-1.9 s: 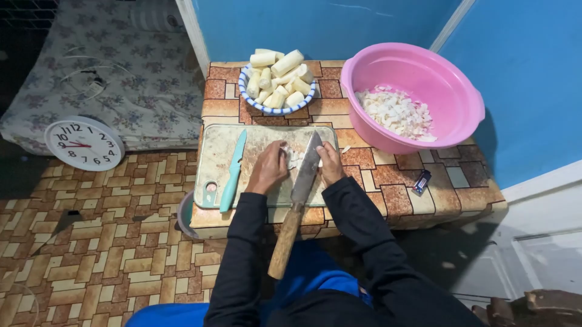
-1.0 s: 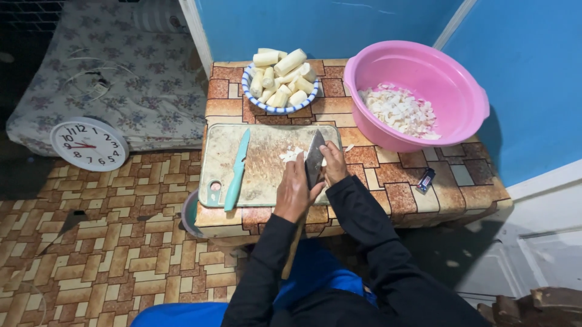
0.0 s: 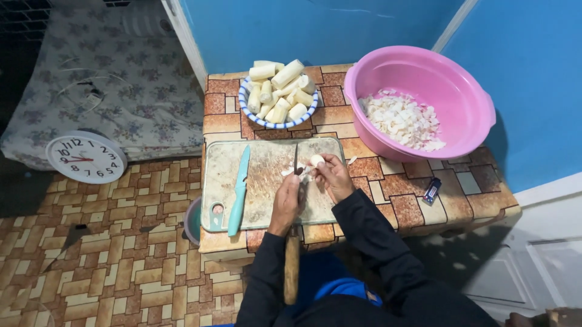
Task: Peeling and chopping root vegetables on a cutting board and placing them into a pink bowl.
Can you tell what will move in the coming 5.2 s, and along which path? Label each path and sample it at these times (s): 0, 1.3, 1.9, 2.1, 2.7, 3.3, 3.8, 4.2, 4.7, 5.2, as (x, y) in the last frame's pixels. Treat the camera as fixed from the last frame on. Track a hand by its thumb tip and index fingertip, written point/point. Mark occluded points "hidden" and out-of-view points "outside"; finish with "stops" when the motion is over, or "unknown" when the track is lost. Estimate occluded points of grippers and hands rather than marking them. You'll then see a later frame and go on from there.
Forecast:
large wooden-handled knife: (293, 225) (302, 230) (305, 231) (307, 227) (307, 225) (307, 227) stops
small peeled cassava piece: (317, 161) (312, 172) (315, 174) hidden hidden hidden hidden hidden hidden (319, 171)
left hand: (293, 177)/(304, 174) (321, 176)/(304, 169) (324, 175)/(312, 177) (325, 171)/(314, 177) (324, 166)/(315, 180) (328, 168)/(318, 181) (334, 180)/(320, 177) (336, 177)/(321, 179) (334, 171)/(319, 179) (334, 176)/(319, 176)
right hand: (320, 164)/(320, 156) (319, 175)/(319, 169) (325, 171)/(323, 171) (326, 171)/(325, 172) (318, 172)/(320, 170) (322, 173)/(321, 168) (328, 176)/(322, 175) (326, 176)/(321, 174) (326, 172)/(322, 172) (326, 168)/(322, 165)

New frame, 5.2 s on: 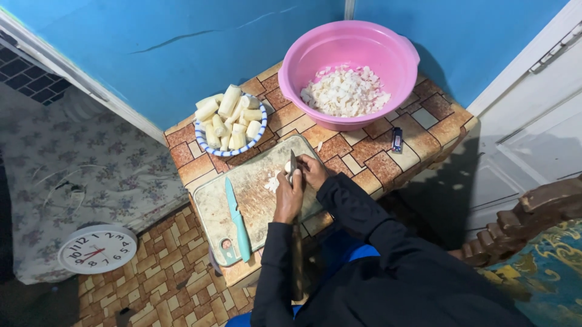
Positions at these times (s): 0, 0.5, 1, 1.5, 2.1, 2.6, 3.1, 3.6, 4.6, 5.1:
left hand: (298, 168)/(289, 173) (293, 165)/(287, 173) (287, 162)/(286, 175) (290, 167)/(280, 164) (283, 165)/(283, 173) (287, 170)/(284, 176) stops

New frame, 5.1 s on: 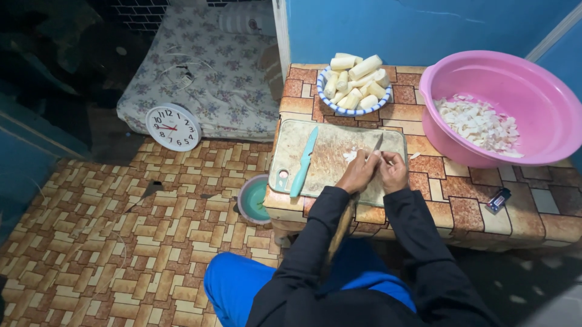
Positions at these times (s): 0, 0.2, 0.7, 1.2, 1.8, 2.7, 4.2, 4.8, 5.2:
left hand: (382, 149)/(373, 158) (387, 154)/(376, 157) (383, 150)/(372, 160) (390, 153)/(378, 160) (380, 145)/(371, 157) (387, 154)/(376, 151) (397, 157)/(379, 165) stops

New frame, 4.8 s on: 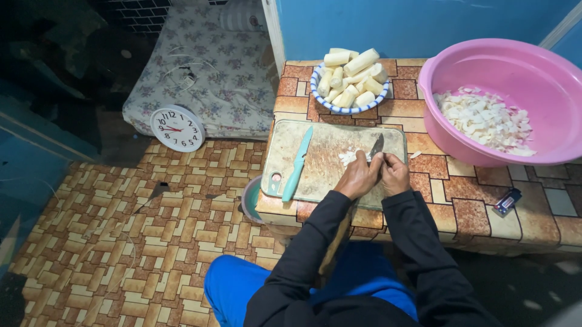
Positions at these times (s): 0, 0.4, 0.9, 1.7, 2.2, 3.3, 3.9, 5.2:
left hand: (389, 154)/(370, 168) (387, 154)/(369, 167) (381, 150)/(366, 161) (386, 154)/(370, 163) (379, 150)/(365, 162) (389, 153)/(372, 163) (381, 151)/(369, 160) (378, 147)/(367, 159)

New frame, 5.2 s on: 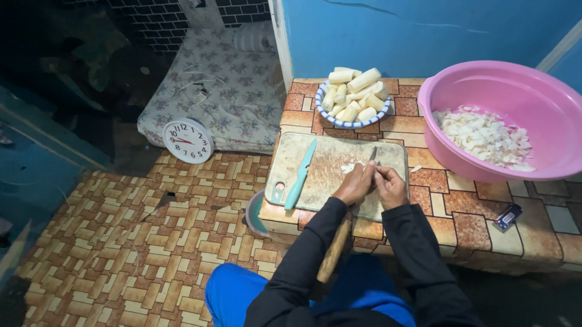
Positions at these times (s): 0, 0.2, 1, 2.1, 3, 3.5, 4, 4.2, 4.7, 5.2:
left hand: (378, 160)/(369, 172) (387, 165)/(373, 175) (381, 162)/(368, 174) (362, 165)/(362, 165) (380, 171)/(366, 162) (380, 170)/(367, 167) (376, 168)/(365, 168) (379, 169)/(367, 171) (376, 165)/(363, 175) (374, 162)/(363, 173)

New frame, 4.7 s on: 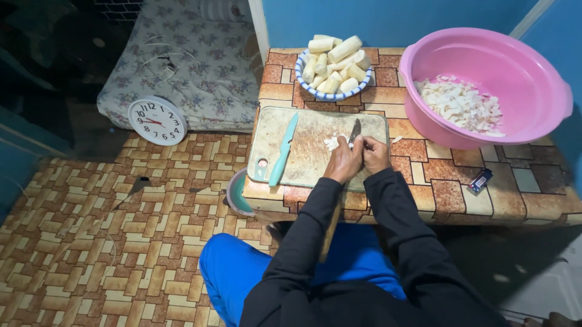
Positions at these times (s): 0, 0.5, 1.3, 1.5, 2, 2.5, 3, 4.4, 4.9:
left hand: (363, 137)/(349, 148) (362, 133)/(350, 146) (361, 141)/(350, 135) (368, 146)/(353, 136) (368, 147)/(353, 137) (366, 144)/(352, 137) (370, 141)/(353, 146) stops
right hand: (355, 141)/(354, 140) (357, 138)/(356, 133) (358, 137)/(361, 131) (358, 139)/(360, 133) (360, 140)/(361, 133) (358, 140)/(359, 136) (361, 142)/(360, 142) (362, 141)/(361, 140) (364, 139)/(366, 133)

